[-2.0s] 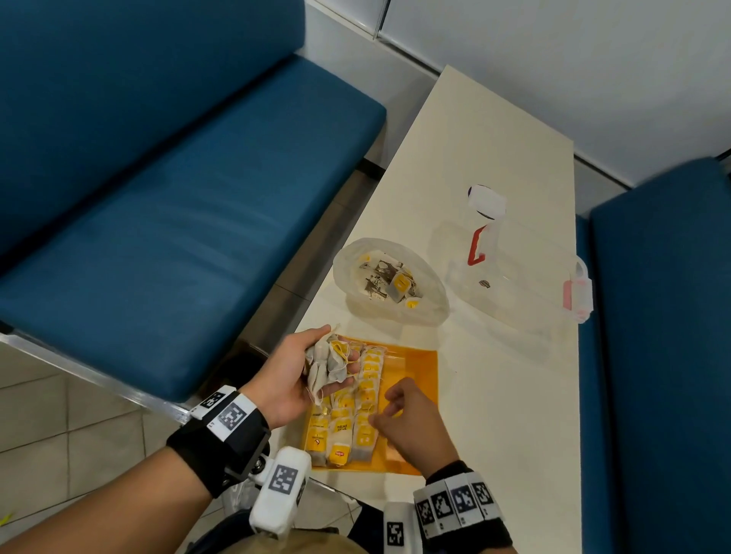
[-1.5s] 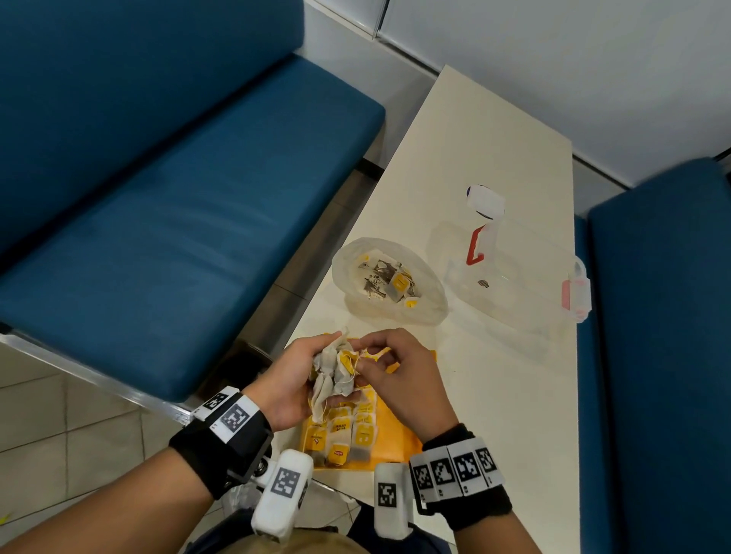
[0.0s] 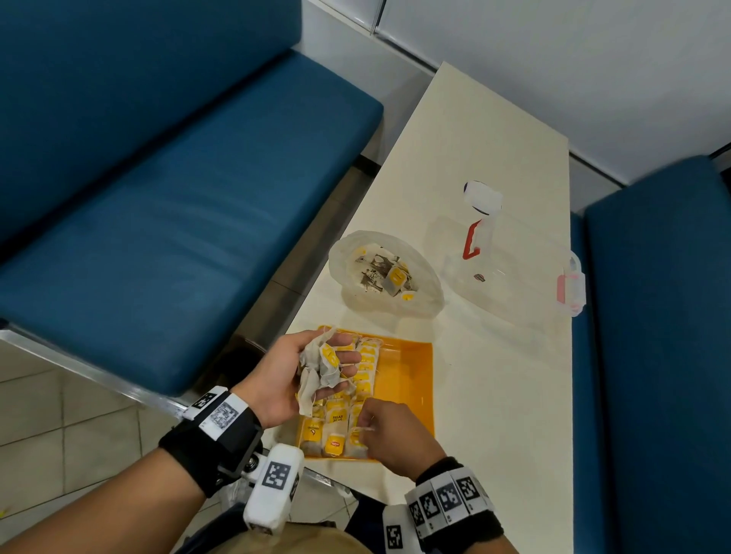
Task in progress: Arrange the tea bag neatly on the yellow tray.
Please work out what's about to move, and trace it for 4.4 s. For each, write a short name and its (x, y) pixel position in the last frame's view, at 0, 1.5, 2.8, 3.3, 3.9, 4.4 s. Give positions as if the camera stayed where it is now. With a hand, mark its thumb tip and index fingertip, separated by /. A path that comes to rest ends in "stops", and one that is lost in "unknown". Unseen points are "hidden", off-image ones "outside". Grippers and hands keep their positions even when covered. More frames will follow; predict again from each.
yellow-tagged tea bag: hidden (337, 364) (394, 372) (386, 349) (383, 344) (382, 343)
left hand: (327, 330)/(355, 343) (343, 335)/(356, 349) (323, 331)/(334, 353) (320, 330)/(332, 351) (317, 328)/(330, 348) (328, 327)/(339, 347)
right hand: (363, 433)/(360, 430) (333, 374)/(330, 348) (412, 360)/(407, 365) (398, 345)/(395, 347) (390, 337)/(398, 345) (384, 335)/(383, 334)

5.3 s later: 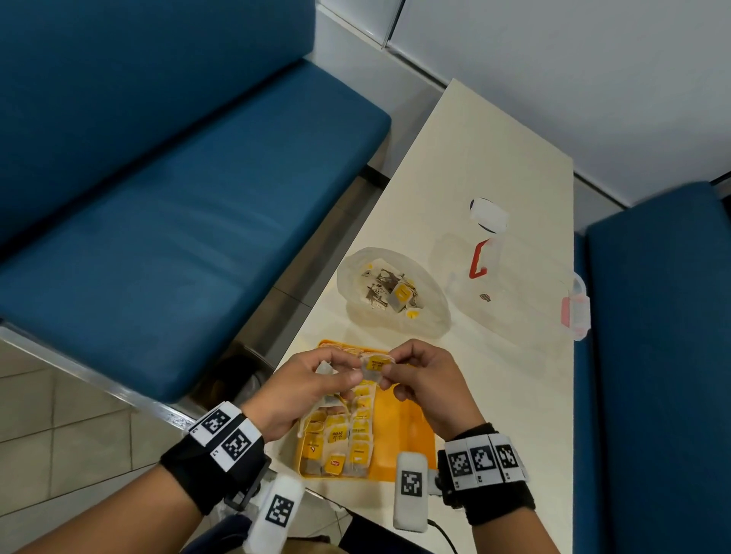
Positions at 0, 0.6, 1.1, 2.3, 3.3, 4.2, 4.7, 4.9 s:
bunch of white tea bags with yellow tags: (330, 383) (324, 367) (319, 376) (318, 380) (327, 366) (327, 373) stops
yellow-tagged tea bag: (375, 364) (371, 363) (397, 380) (386, 372) hidden hidden hidden hidden
yellow-tagged tea bag: hidden hidden hidden hidden (349, 377) (396, 390) (390, 376) (389, 372)
left hand: (362, 374)/(363, 367) (356, 367)/(355, 361) (345, 363)/(345, 359) (347, 358)/(347, 358) (329, 331)/(350, 344) (327, 340)/(347, 354) stops
right hand: (384, 370)/(389, 365) (385, 367)/(391, 363) (413, 380)/(412, 377) (393, 369)/(386, 373) (352, 382)/(353, 376) (406, 392)/(396, 384) (397, 381)/(387, 373) (398, 376)/(386, 371)

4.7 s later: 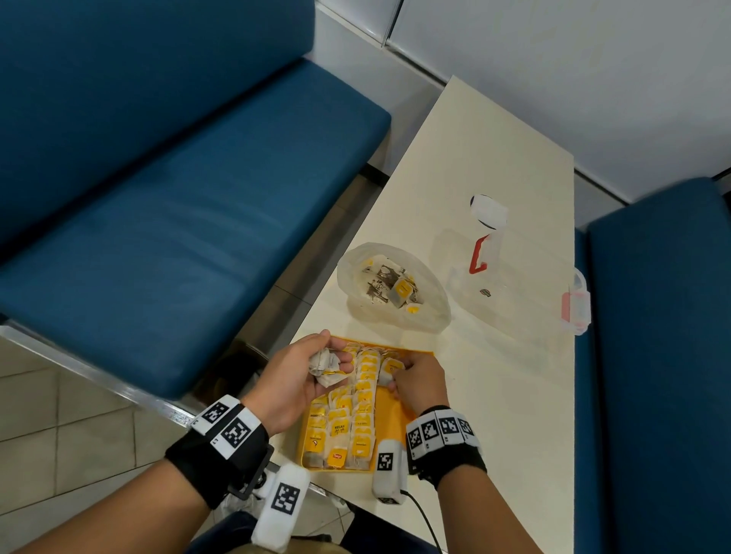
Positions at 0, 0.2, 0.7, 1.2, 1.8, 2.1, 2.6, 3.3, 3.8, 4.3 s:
yellow-tagged tea bag: hidden hidden hidden hidden (349, 387) (351, 389) (394, 386) (394, 392) (384, 383) (384, 379)
left hand: (327, 334)/(346, 348) (328, 333)/(346, 348) (327, 333)/(347, 348) (329, 333)/(350, 347) (341, 339)/(362, 348) (339, 338)/(359, 346) (326, 338)/(346, 346) stops
right hand: (398, 376)/(388, 368) (399, 371)/(387, 366) (393, 369)/(386, 375) (402, 368)/(398, 353) (361, 385)/(363, 383) (359, 387)/(365, 383) (404, 382)/(409, 383) (410, 393)/(399, 384) (398, 379)/(395, 373) (395, 374)/(393, 363)

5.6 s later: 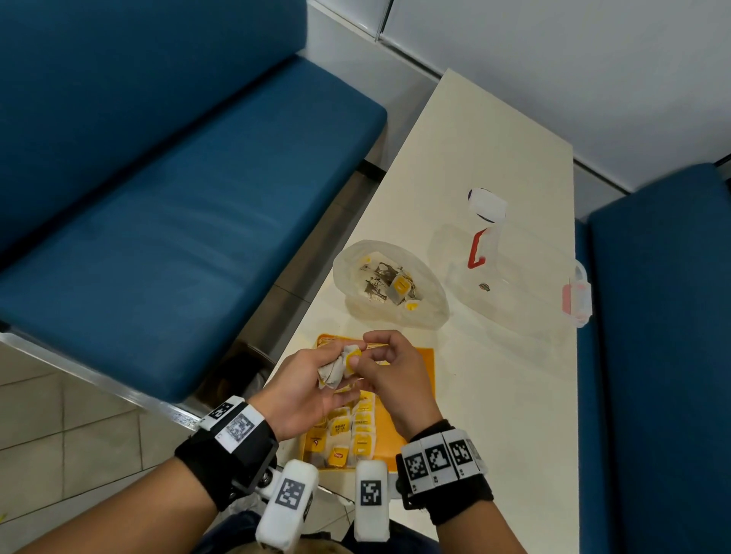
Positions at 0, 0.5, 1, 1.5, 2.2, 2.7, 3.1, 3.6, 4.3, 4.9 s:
bunch of white tea bags with yellow tags: (332, 370) (334, 385) (336, 375) (321, 373) (321, 379) (319, 378) (320, 375) (322, 364) (331, 365) (327, 349)
yellow-tagged tea bag: (352, 361) (361, 358) (364, 348) (385, 368) (385, 392) (384, 388) (384, 386) hidden hidden hidden
left hand: (342, 345)/(365, 349) (353, 360)/(361, 351) (350, 356)/(354, 340) (336, 356)/(343, 340) (334, 360)/(342, 346) (334, 358)/(342, 347) (334, 347)/(342, 343) (323, 326)/(351, 342) (338, 345)/(354, 346) (341, 352)/(345, 344)
right hand: (351, 359)/(363, 338) (367, 358)/(375, 328) (371, 344)/(374, 345) (389, 360)/(392, 363) (403, 391)/(394, 381) (400, 386)/(394, 377) (394, 379)/(396, 370) (315, 389)/(327, 365) (343, 376)/(337, 371) (357, 385)/(353, 377)

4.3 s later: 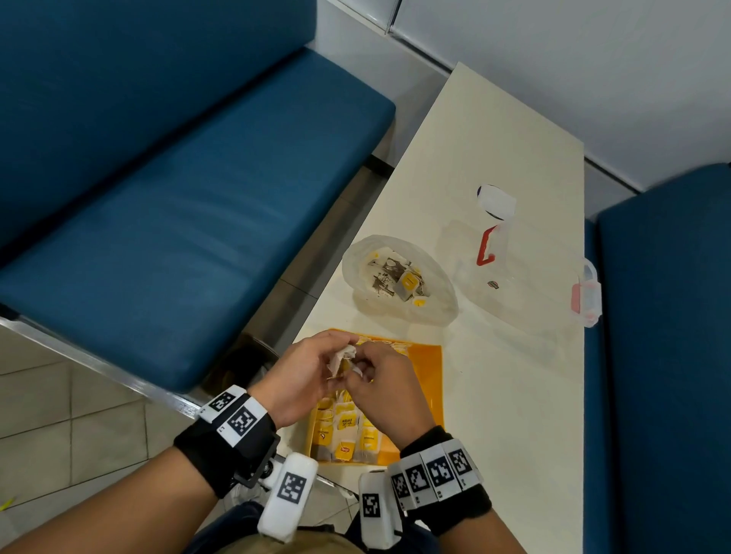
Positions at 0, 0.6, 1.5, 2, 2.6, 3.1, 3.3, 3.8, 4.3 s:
bunch of white tea bags with yellow tags: (339, 360) (336, 344) hidden hidden hidden hidden hidden hidden hidden
yellow-tagged tea bag: (349, 364) (360, 368) (374, 355) (406, 373) (403, 400) (393, 396) (392, 395) (387, 393) hidden
yellow-tagged tea bag: hidden hidden (329, 351) (310, 348) (301, 357) (298, 361) (299, 361) (297, 359) (325, 361)
left hand: (346, 340)/(362, 341) (350, 346)/(354, 339) (365, 358)/(364, 352) (340, 349)/(342, 346) (333, 362)/(325, 338) (328, 366)/(323, 339) (329, 367)/(323, 341) (327, 363)/(323, 339) (324, 340)/(343, 335)
right hand: (352, 370)/(345, 365) (365, 380)/(361, 372) (378, 359)/(381, 356) (415, 372)/(417, 369) (415, 399)/(412, 396) (411, 397)/(399, 387) (404, 394)/(396, 384) (394, 396)/(396, 382) (347, 380)/(355, 364)

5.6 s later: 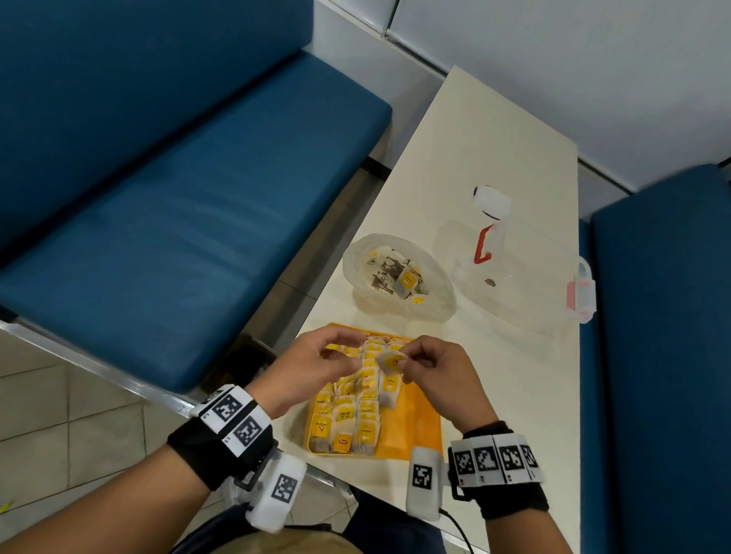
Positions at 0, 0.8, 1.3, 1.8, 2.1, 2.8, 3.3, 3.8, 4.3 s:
yellow-tagged tea bag: (391, 362) (399, 400) (389, 400) stops
translucent plastic bag with tea bags: (400, 278) (400, 278) (400, 278) (400, 278) (400, 278) (437, 230) (401, 282) (406, 277) (409, 280)
left hand: (361, 360)/(366, 338) (337, 350)/(332, 330) (330, 368)/(324, 338) (332, 368)/(325, 338) (362, 301)/(366, 295) (429, 268)/(467, 233) (401, 288)/(397, 286) (409, 300)/(397, 284) (425, 293)/(410, 285)
right hand: (400, 361)/(401, 364) (412, 404)/(407, 405) (398, 411)/(398, 401) (395, 397)/(398, 391) (436, 323)/(460, 326) (445, 313)/(442, 313) (447, 302)/(446, 304) (440, 292)/(440, 300) (453, 290)/(452, 295)

